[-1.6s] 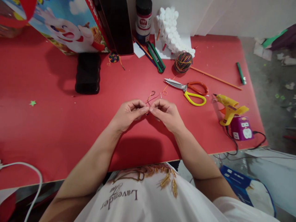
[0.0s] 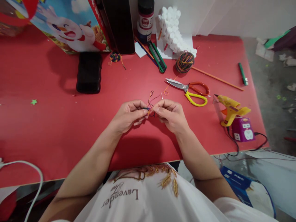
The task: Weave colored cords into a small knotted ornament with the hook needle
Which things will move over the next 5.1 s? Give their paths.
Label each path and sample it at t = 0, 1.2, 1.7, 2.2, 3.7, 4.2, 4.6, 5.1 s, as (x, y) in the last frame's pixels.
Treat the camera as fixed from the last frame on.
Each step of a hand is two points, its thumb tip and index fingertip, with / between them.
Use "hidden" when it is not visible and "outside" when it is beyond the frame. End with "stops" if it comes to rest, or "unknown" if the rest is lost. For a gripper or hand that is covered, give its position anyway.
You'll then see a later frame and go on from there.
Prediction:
right hand: (153, 107)/(154, 111) (150, 108)/(152, 110) (150, 110)/(149, 112) stops

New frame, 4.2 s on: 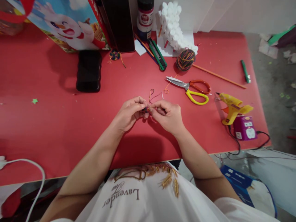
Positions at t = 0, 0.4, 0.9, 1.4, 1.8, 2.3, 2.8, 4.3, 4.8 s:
small multicolored knotted cord ornament: (145, 110) (147, 111) (147, 112) (147, 107) (146, 106) (143, 106) (142, 107) (146, 102) (148, 106)
left hand: (147, 107)/(146, 107) (150, 110)/(146, 108) (149, 111)/(146, 110) (152, 113)/(149, 102) (152, 110)/(149, 104) (149, 109)/(148, 104) (145, 110)/(147, 108) (146, 105)/(146, 97) (149, 107)/(146, 105)

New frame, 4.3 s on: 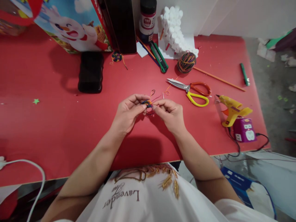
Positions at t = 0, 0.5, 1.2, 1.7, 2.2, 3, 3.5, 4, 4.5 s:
small multicolored knotted cord ornament: (147, 104) (149, 107) (151, 110) (152, 112) (150, 114) (148, 115) (150, 111) (150, 109) (148, 107)
left hand: (148, 106)/(147, 98) (150, 108)/(148, 107) (152, 113)/(150, 106) (152, 111)/(149, 107) (152, 111)/(148, 108) (152, 110)/(147, 108) (151, 108)/(149, 105) (153, 108)/(148, 107) (149, 104)/(146, 104)

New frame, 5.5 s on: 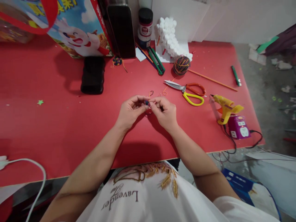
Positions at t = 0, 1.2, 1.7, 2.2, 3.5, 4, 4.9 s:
small multicolored knotted cord ornament: (147, 103) (147, 104) (146, 102) (143, 101) (135, 100) (135, 102) (137, 105)
green-handled hook needle: (160, 95) hidden hidden (163, 110) (160, 120) (160, 122) (163, 123)
left hand: (151, 107)/(149, 100) (150, 103)/(144, 105) (148, 103)/(145, 103) (144, 100)/(138, 103) (136, 102)/(135, 101) (136, 105)/(136, 103) (137, 104)/(138, 104)
right hand: (152, 103)/(149, 103) (149, 108)/(149, 110) (151, 105)/(151, 103) (162, 112)/(165, 108) (157, 113)/(149, 103) (153, 117)/(144, 108) (153, 117)/(147, 113)

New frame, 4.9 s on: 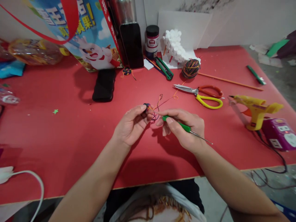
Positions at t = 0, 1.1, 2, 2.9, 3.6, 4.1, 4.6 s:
small multicolored knotted cord ornament: (147, 107) (150, 110) (151, 110) (151, 109) (151, 109) (151, 108) (157, 110)
green-handled hook needle: (180, 125) (184, 118) (185, 120) (186, 119) (185, 120) (186, 120) (176, 118)
left hand: (146, 106)/(148, 107) (151, 108)/(150, 109) (153, 110)/(152, 111) (153, 109)/(151, 109) (154, 110)/(152, 109) (154, 109)/(151, 108) (159, 112)/(156, 108)
right hand: (166, 119)/(159, 115) (170, 112)/(164, 110) (170, 113)/(165, 113) (172, 113)/(166, 113) (172, 113)/(165, 114) (172, 113)/(166, 114) (160, 114)/(160, 112)

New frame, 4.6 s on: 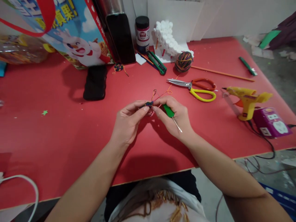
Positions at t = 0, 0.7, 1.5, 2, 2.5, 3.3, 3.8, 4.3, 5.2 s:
small multicolored knotted cord ornament: (149, 105) (154, 111) (152, 116) (148, 118) (156, 111) (138, 105) (136, 106) (137, 106) (142, 103)
green-handled hook needle: (169, 112) (170, 111) (168, 109) (164, 110) (170, 107) (174, 134) (164, 137) (164, 135) (167, 133)
left hand: (151, 107)/(148, 103) (156, 113)/(148, 107) (152, 113)/(148, 109) (149, 110)/(143, 106) (155, 116)/(156, 105) (137, 110)/(135, 108) (138, 110)/(133, 105) (135, 112)/(132, 112) (144, 109)/(142, 100)
right hand: (153, 109)/(153, 107) (156, 107)/(152, 110) (151, 113)/(153, 104) (150, 119)/(150, 106) (163, 109)/(155, 100) (167, 134)/(153, 122) (156, 132)/(144, 124) (157, 133)/(145, 126) (157, 127)/(148, 118)

